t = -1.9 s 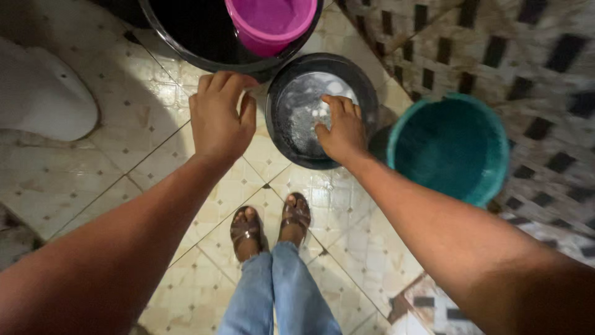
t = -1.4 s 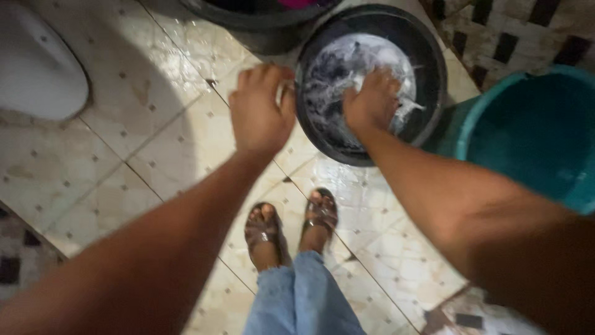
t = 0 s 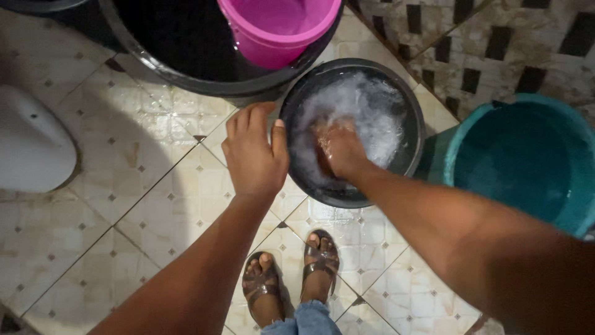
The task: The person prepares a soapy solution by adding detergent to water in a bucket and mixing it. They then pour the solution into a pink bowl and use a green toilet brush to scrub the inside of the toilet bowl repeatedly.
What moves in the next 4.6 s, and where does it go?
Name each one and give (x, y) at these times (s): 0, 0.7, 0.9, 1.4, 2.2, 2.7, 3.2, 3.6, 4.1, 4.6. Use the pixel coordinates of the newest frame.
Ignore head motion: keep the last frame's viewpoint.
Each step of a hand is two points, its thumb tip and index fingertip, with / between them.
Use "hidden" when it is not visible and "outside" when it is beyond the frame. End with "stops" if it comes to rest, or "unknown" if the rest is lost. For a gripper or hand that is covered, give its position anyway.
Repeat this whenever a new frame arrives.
black bucket of soapy water: (351, 132) (351, 132) (351, 132) (351, 132) (320, 152) (181, 281) outside outside outside outside
pink plastic bowl: (279, 26) (279, 26) (279, 26) (279, 26) (279, 26) (279, 26) (279, 26) (279, 26) (279, 26) (327, 55)
left hand: (281, 123)/(273, 107) (281, 124)/(275, 107) (280, 124)/(274, 109) (284, 117)/(276, 104) (247, 163)/(258, 177) (99, 311)/(129, 306) outside outside outside (114, 199)/(66, 166)
right hand: (323, 138)/(325, 130) (323, 141)/(321, 114) (328, 146)/(319, 126) (333, 148)/(321, 124) (370, 114)/(381, 84) (240, 212)/(242, 174) (107, 284)/(91, 248) (102, 306)/(92, 268) (164, 242)/(162, 213) (346, 44)/(338, 87)

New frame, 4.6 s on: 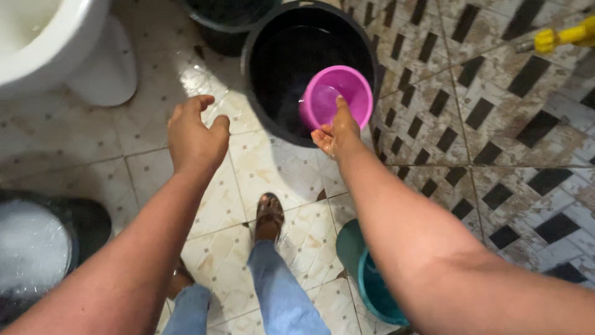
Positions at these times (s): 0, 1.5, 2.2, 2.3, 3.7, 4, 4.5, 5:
pink plastic bowl: (337, 100) (243, 114) (83, 220) (95, 217) outside outside outside outside
left hand: (222, 119)/(209, 101) (169, 157)/(156, 148) (95, 279)/(81, 276) (95, 277)/(83, 274) outside outside outside outside
right hand: (341, 97)/(331, 119) (254, 109)/(266, 98) (99, 251)/(87, 249) (109, 252)/(101, 251) outside outside outside outside

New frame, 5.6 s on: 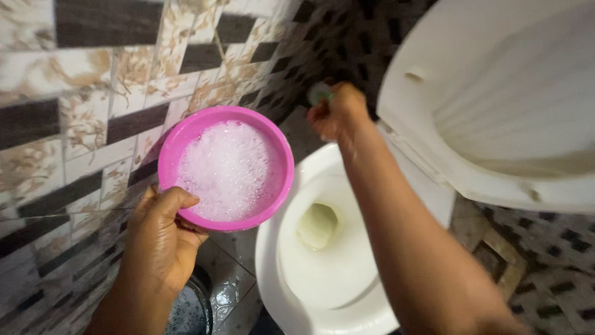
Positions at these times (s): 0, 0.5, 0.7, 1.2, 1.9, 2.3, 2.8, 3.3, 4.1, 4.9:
pink plastic bowl: (226, 168) (247, 214) (304, 254) (340, 252) (385, 285) (375, 256) (372, 241) (387, 236) (383, 233) (377, 235)
green toilet brush: (323, 95) (416, 230) (410, 293) (439, 307) (362, 334) (337, 290) (346, 286) (364, 272) (362, 276) (351, 274)
small black bucket: (448, 308) (448, 308) (448, 308) (448, 308) (448, 308) (448, 308) (448, 308) (430, 304) (468, 318) (458, 291)
left hand: (190, 197)/(181, 177) (204, 231)/(192, 211) (275, 244)/(261, 232) (315, 247)/(309, 241) (340, 242)/(362, 256) (339, 238)/(342, 243) (340, 248)/(347, 236) (358, 234)/(364, 231) (359, 236)/(364, 228) (341, 235)/(347, 231)
right hand: (333, 88)/(330, 91) (417, 333)/(387, 248) (388, 303)/(381, 296) (400, 330)/(378, 334) outside outside (396, 295)/(378, 293) (373, 283)/(370, 275) (426, 322)/(417, 310) (465, 300)/(442, 286)

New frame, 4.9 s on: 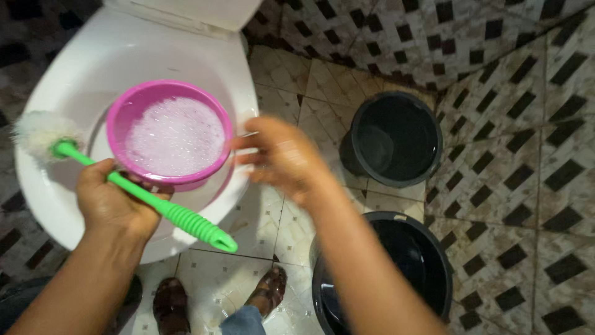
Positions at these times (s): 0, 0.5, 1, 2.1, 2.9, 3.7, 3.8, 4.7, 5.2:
pink plastic bowl: (170, 134) (120, 143) (30, 157) outside outside outside outside outside outside
green toilet brush: (130, 186) (51, 171) (145, 181) (129, 144) (102, 140) (206, 151) (206, 144) (182, 92) (191, 79)
left hand: (111, 158)/(130, 151) (34, 159)/(61, 179) (9, 134)/(5, 144) outside outside outside outside outside outside
right hand: (258, 129)/(248, 133) (64, 229)/(72, 175) (144, 210)/(156, 193) (154, 178)/(154, 153) (133, 154)/(140, 140) (231, 172)/(222, 148) (244, 154)/(234, 145) (196, 70)/(204, 62) (197, 50)/(195, 45)

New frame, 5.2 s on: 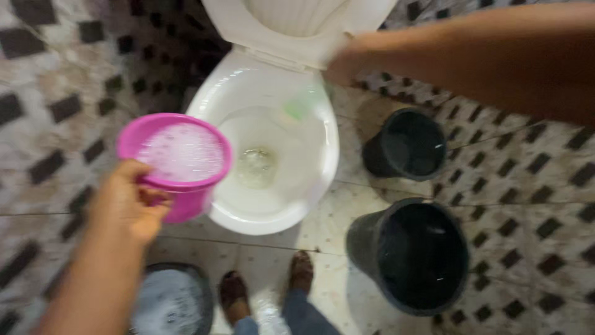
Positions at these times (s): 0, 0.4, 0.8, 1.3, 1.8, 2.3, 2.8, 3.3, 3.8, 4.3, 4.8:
pink plastic bowl: (175, 161) (173, 162) (197, 174) (238, 181) (241, 175) (222, 157) (175, 142) (163, 150) (164, 144) (156, 162) (156, 160)
green toilet brush: (311, 98) (315, 89) (344, 120) (317, 168) (342, 164) (328, 129) (270, 130) (241, 172) (252, 160) (246, 141) (267, 132)
left hand: (153, 166)/(145, 171) (148, 171)/(139, 175) (169, 180)/(158, 180) (244, 172)/(231, 176) (223, 173)/(213, 173) (192, 167)/(183, 171) (144, 161)/(134, 165) (134, 168)/(126, 166) (136, 166)/(128, 167) (141, 187)/(134, 179) (134, 189)/(132, 182)
right hand: (325, 77)/(317, 73) (350, 87)/(341, 84) (377, 126)/(381, 123) (331, 178)/(333, 184) (387, 168)/(358, 160) (363, 169)/(355, 167) (272, 158)/(277, 161) (260, 172)/(265, 186) (254, 185)/(264, 173) (254, 156)/(252, 163) (273, 132)/(272, 135)

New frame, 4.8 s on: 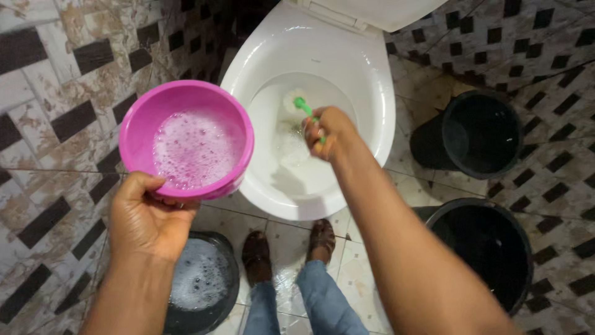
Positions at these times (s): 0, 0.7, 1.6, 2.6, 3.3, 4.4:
pink plastic bowl: (187, 140) (182, 141) (181, 127) (185, 134) (182, 137) (172, 149)
green toilet brush: (309, 114) (311, 139) (321, 132) (301, 144) (297, 134) (305, 164)
left hand: (160, 175)/(158, 164) (160, 180)/(153, 170) (152, 167)/(146, 163) (151, 174)/(150, 167) (153, 177)/(152, 170) (145, 186)/(146, 171)
right hand: (315, 114)/(314, 118) (319, 131)/(324, 132) (326, 140)/(327, 142) (301, 157)/(302, 156) (301, 147)/(299, 151) (333, 177)/(328, 177)

